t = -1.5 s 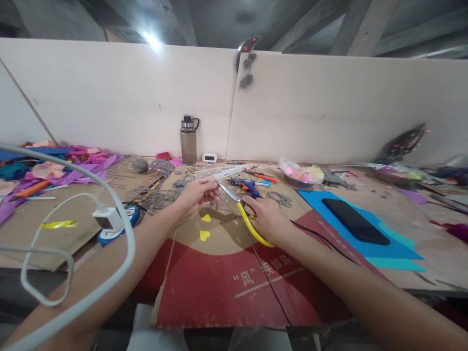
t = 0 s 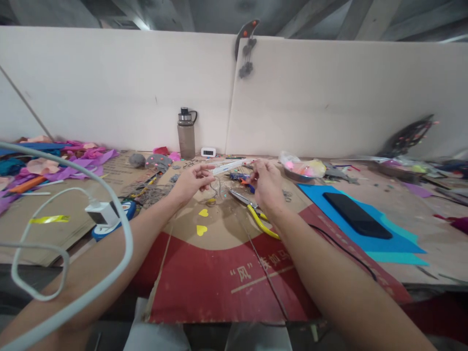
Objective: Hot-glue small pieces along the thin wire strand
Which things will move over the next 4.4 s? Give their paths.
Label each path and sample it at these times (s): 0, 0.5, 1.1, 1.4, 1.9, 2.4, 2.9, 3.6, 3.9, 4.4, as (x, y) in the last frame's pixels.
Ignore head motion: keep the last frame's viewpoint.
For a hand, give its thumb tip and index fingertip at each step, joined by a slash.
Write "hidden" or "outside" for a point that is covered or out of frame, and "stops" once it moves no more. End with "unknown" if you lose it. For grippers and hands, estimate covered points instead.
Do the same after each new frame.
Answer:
thin wire strand: (221, 185) (216, 189) (225, 188) (226, 195) (229, 195) (225, 192) (225, 189) (225, 189) (226, 189) (225, 183)
left hand: (216, 178)/(215, 169) (217, 177)/(215, 168) (215, 176)/(215, 176) (218, 196)/(219, 199) (223, 206)/(223, 206) (222, 191)/(223, 189) (225, 188)/(223, 189) (200, 165)/(199, 172) (206, 168)/(205, 179) (216, 193)/(219, 192)
right hand: (257, 158)/(255, 169) (224, 181)/(223, 185) (241, 170)/(237, 181) (241, 179)/(240, 186) (238, 185)/(234, 182) (233, 190)/(231, 194) (228, 185)/(230, 191) (232, 180)/(233, 185) (234, 174)/(237, 179) (236, 169)/(240, 175)

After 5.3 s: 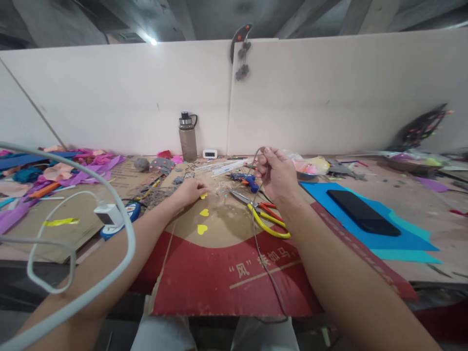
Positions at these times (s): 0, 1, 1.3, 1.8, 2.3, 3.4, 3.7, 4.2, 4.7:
thin wire strand: (253, 171) (207, 193) (206, 194) (232, 210) (229, 203) (235, 227) stops
small yellow heart: (203, 196) (203, 196) (203, 196) hidden hidden hidden (210, 180) (219, 181) (176, 163)
left hand: (207, 191)/(206, 196) (206, 168)/(209, 169) (199, 165)/(203, 165) (219, 178)/(222, 184) (215, 179)/(218, 185) (214, 191)/(215, 189) (211, 181)/(210, 179) (218, 181)/(215, 182) (177, 163)/(174, 163)
right hand: (263, 147)/(264, 152) (215, 213)/(215, 217) (225, 229)/(224, 235) (227, 175)/(222, 171) (232, 169)/(229, 173) (217, 188)/(216, 191) (230, 175)/(231, 186) (217, 191)/(219, 193) (228, 179)/(231, 184)

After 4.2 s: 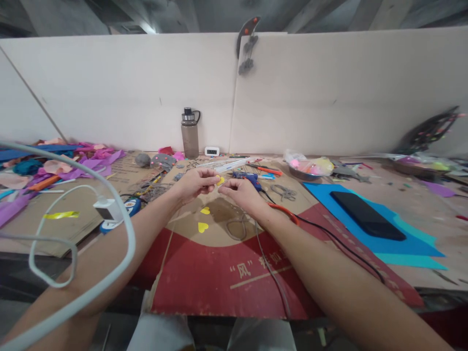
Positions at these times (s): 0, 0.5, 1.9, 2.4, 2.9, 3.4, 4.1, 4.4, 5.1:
small yellow heart: (222, 179) (177, 159) (206, 169) (205, 168) (205, 171) (203, 170) (201, 166) stops
blue hot glue gun: (251, 179) (251, 179) (251, 179) (244, 178) (247, 176) (247, 158) (232, 162) stops
left hand: (221, 179)/(217, 179) (178, 159)/(176, 159) (210, 169)/(204, 170) (207, 166)/(204, 168) (208, 171)/(204, 171) (205, 170)/(201, 170) (204, 166)/(201, 168) stops
right hand: (219, 189)/(221, 192) (230, 177)/(233, 182) (224, 192)/(218, 189) (250, 175)/(249, 177) (244, 179)/(247, 180) (246, 174)/(247, 166) (233, 176)/(229, 165) stops

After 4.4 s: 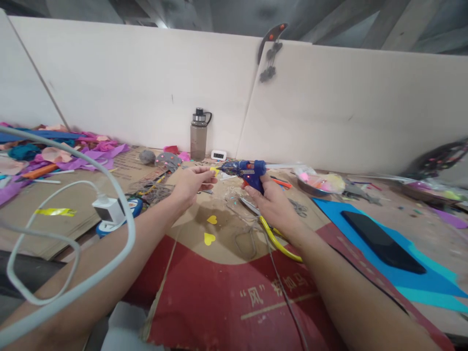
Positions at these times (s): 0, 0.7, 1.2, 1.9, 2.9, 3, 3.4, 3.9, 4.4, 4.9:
small yellow heart: (214, 172) (215, 170) (215, 169) (216, 173) (219, 173) (219, 173) (221, 175) (223, 180) (227, 184) (231, 187)
blue hot glue gun: (251, 172) (250, 173) (249, 173) (251, 172) (258, 182) (262, 191) (262, 191) (262, 191) hidden hidden
left hand: (218, 170)/(213, 173) (220, 172)/(214, 174) (220, 172)/(214, 174) (221, 173)/(215, 174) (223, 174)/(218, 175) (224, 173)/(218, 175) (226, 176)/(220, 177) (226, 179)/(221, 181) (229, 183)/(227, 184) (234, 188)/(233, 189)
right hand: (247, 186)/(244, 172) (247, 186)/(244, 170) (247, 187)/(245, 171) (248, 186)/(243, 171) (257, 187)/(260, 191) unknown

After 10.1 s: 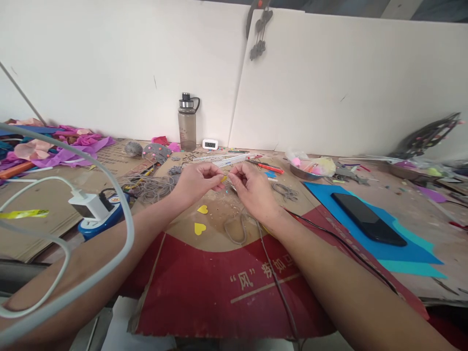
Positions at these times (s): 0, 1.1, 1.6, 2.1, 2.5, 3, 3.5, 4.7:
thin wire strand: (235, 226) (191, 209) (188, 216) (188, 224) stops
small yellow heart: (224, 178) (201, 154) (208, 158) (200, 153) stops
blue hot glue gun: hidden (244, 173) (242, 167) (240, 161) (238, 155) stops
left hand: (226, 178)/(225, 178) (201, 152)/(199, 154) (207, 155)/(204, 158) (201, 151)/(200, 154) stops
right hand: (232, 175)/(232, 178) (248, 167)/(248, 173) unknown

